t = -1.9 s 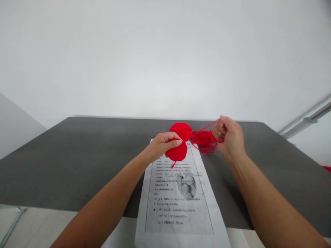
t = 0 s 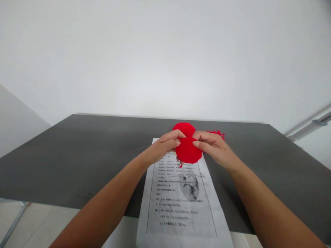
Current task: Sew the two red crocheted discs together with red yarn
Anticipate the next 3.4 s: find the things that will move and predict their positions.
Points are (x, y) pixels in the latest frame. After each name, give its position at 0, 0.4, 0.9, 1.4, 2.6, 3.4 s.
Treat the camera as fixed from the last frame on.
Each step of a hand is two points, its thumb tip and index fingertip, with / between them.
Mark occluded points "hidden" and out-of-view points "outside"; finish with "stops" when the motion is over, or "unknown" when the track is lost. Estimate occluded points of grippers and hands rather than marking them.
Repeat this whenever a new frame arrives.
red crocheted disc: (189, 150) (186, 153) (184, 157) (182, 155) (180, 151) (182, 149)
left hand: (183, 143)/(184, 144) (191, 147)/(184, 146) (192, 150)/(184, 151) (190, 149)/(183, 150) (186, 144)/(182, 145) (182, 137)/(179, 141)
right hand: (192, 141)/(196, 150) (189, 147)/(195, 150) (188, 143)/(191, 146) (189, 138)/(191, 143) (194, 130)/(194, 132) (186, 141)/(189, 144)

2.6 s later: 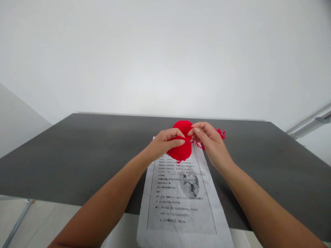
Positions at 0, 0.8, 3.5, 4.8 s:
loose tangle of red yarn: (218, 135) (206, 131) stops
left hand: (186, 142)/(182, 143) (182, 135)/(179, 139) (182, 138)/(179, 139) (179, 143)/(180, 144)
right hand: (194, 127)/(194, 130) (186, 138)/(189, 142) (233, 112)/(234, 116) (188, 142)/(186, 143)

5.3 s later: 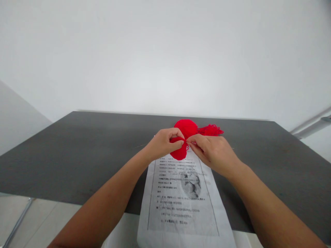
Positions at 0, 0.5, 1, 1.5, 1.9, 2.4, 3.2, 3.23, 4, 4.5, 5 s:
left hand: (180, 143)/(182, 145) (185, 142)/(184, 142) (187, 146)/(184, 147) (188, 146)/(185, 143) (187, 147)/(185, 145) (189, 147)/(185, 145) (187, 140)/(186, 138) (186, 140)/(186, 138) (187, 143)/(185, 142) (187, 142)/(186, 142) (188, 140)/(184, 140)

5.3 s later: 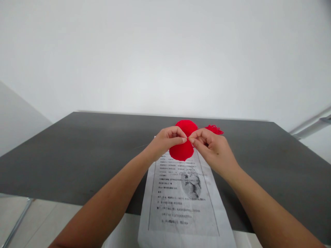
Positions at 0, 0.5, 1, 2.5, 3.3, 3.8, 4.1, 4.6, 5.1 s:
red crocheted disc: (181, 149) (180, 151) (179, 152) (180, 146) (176, 142) (177, 141) (177, 141) (176, 141) (177, 143)
red-handled crochet hook: hidden hidden hidden (211, 154) (204, 146) (200, 142) (203, 147) (231, 154) (226, 154)
left hand: (188, 140)/(184, 141) (187, 143)/(184, 144) (186, 145)/(183, 146) (186, 139)/(181, 139) (181, 135)/(177, 135) (182, 135)/(180, 132) (181, 132)/(178, 133) (183, 131)/(179, 133) (184, 133)/(180, 135)
right hand: (193, 139)/(191, 144) (192, 143)/(189, 144) (190, 145)/(189, 146) (198, 135)/(200, 130) (193, 137)/(190, 123) (190, 136)/(189, 136) (198, 137)/(192, 131) (207, 136)/(201, 143) (200, 134)/(194, 148)

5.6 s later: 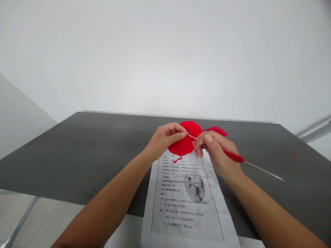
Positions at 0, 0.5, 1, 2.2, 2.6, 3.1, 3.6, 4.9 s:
red crocheted disc: (181, 144) (181, 145) (183, 150) (182, 145) (182, 145) (180, 147) (171, 133) (182, 140)
red-handled crochet hook: (231, 156) (228, 157) (223, 163) (241, 140) (210, 141) (234, 134) (228, 130) (200, 147)
loose tangle of red yarn: (216, 132) (216, 132) (216, 132) (209, 137) (219, 133) (209, 138) (211, 138) (219, 132)
left hand: (188, 134)/(184, 136) (189, 136)/(185, 137) (193, 142)/(189, 140) (191, 141)/(187, 140) (192, 141)/(188, 141) (191, 146)/(185, 143) (178, 124)/(174, 130) (186, 138)/(185, 135)
right hand: (203, 136)/(198, 149) (199, 138)/(197, 152) (197, 146)/(197, 155) (221, 121)/(212, 142) (192, 140)/(195, 134) (207, 127)/(217, 133) (214, 124)/(214, 121) (204, 137)/(199, 137)

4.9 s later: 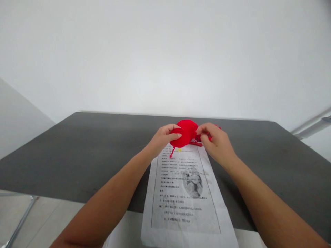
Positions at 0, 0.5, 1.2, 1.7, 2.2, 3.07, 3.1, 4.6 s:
red crocheted disc: (180, 138) (182, 143) (182, 144) (184, 143) (184, 143) (186, 149) (186, 149) (192, 145)
left hand: (183, 136)/(182, 133) (189, 138)/(185, 140) (188, 139)/(183, 142) (190, 135)/(185, 139) (187, 128)/(177, 142) (191, 131)/(182, 143) (191, 131)/(182, 143) (196, 147)/(189, 145)
right hand: (201, 134)/(197, 135) (192, 137)/(194, 146) (194, 140)/(190, 135) (193, 138)/(194, 144) (189, 143)/(192, 145) (189, 141)/(193, 147) (189, 141)/(193, 146) (195, 136)/(197, 144)

